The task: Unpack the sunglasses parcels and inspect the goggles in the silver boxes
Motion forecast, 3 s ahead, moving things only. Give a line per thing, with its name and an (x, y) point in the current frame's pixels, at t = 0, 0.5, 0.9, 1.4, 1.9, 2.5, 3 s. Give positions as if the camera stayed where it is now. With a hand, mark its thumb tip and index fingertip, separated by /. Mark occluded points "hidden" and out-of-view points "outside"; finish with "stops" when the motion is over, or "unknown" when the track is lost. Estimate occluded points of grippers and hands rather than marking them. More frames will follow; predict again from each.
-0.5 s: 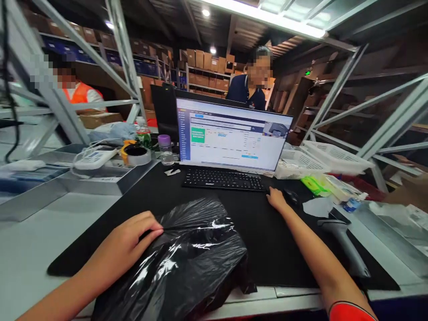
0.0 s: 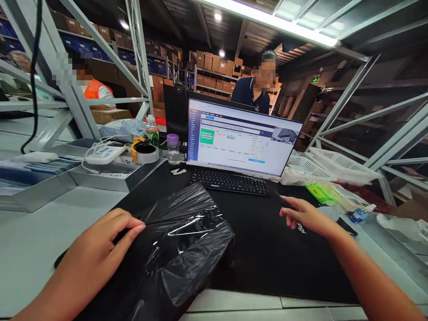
black plastic parcel bag: (171, 254) (130, 257) (123, 271) (131, 259) (133, 260) (120, 281) outside
black utility knife: (286, 202) (191, 193) (107, 212) (248, 215) hidden hidden hidden
cardboard box with printed tape: hidden hidden hidden hidden hidden (120, 258) (114, 274)
cardboard box with printed tape: hidden hidden hidden hidden hidden (163, 220) (171, 216)
left hand: (147, 226)/(142, 233) (91, 230)/(96, 237) (85, 233)/(90, 240) (94, 229)/(96, 229) (143, 246)/(144, 246) (65, 312)/outside outside
right hand: (277, 209)/(272, 204) (208, 201)/(212, 211) (126, 207)/(136, 208) (258, 222)/(249, 214) (249, 220)/(240, 212) (182, 205)/(192, 213) (200, 199)/(209, 209)

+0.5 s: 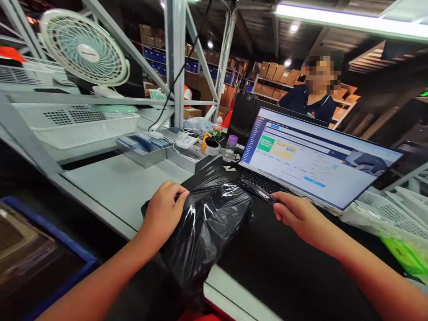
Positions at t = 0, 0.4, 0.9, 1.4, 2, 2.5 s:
black plastic parcel bag: (204, 223) (197, 231) (202, 225) (203, 226) (201, 237) (168, 278)
black utility knife: (259, 192) (198, 184) (307, 235) hidden hidden hidden
cardboard box with printed tape: hidden hidden hidden hidden (202, 220) (192, 229)
left hand: (186, 192)/(186, 198) (181, 193)/(181, 198) (186, 192)/(185, 193) (210, 219)/(209, 219) (180, 239)/(157, 246) (165, 242)/(150, 248)
right hand: (271, 205)/(271, 215) (207, 184)/(210, 188) (315, 248)/(302, 235) (299, 241)/(290, 228) (241, 199)/(246, 209) (253, 199)/(259, 211)

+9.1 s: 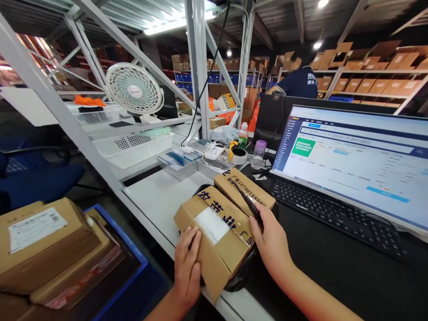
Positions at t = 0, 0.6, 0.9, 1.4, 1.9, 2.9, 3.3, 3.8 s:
black utility knife: (253, 210) (249, 202) (220, 173) (208, 177) (204, 181) (218, 173) (237, 176) (263, 205)
cardboard box with printed tape: (215, 236) (207, 242) (210, 241) (211, 237) (211, 240) (211, 240) (218, 240) (221, 235)
left hand: (193, 261)/(199, 233) (219, 225)/(212, 219) (221, 236)/(215, 216) (218, 232)/(215, 214) (212, 233)/(215, 215) (215, 230)/(217, 209) (211, 226)/(216, 210) (201, 221)/(208, 209)
right hand: (253, 216)/(250, 203) (258, 214)/(250, 204) (233, 168)/(226, 171) (205, 169)/(215, 171) (197, 172)/(204, 174) (216, 189)/(221, 185) (235, 185)/(236, 184) (252, 215)/(264, 218)

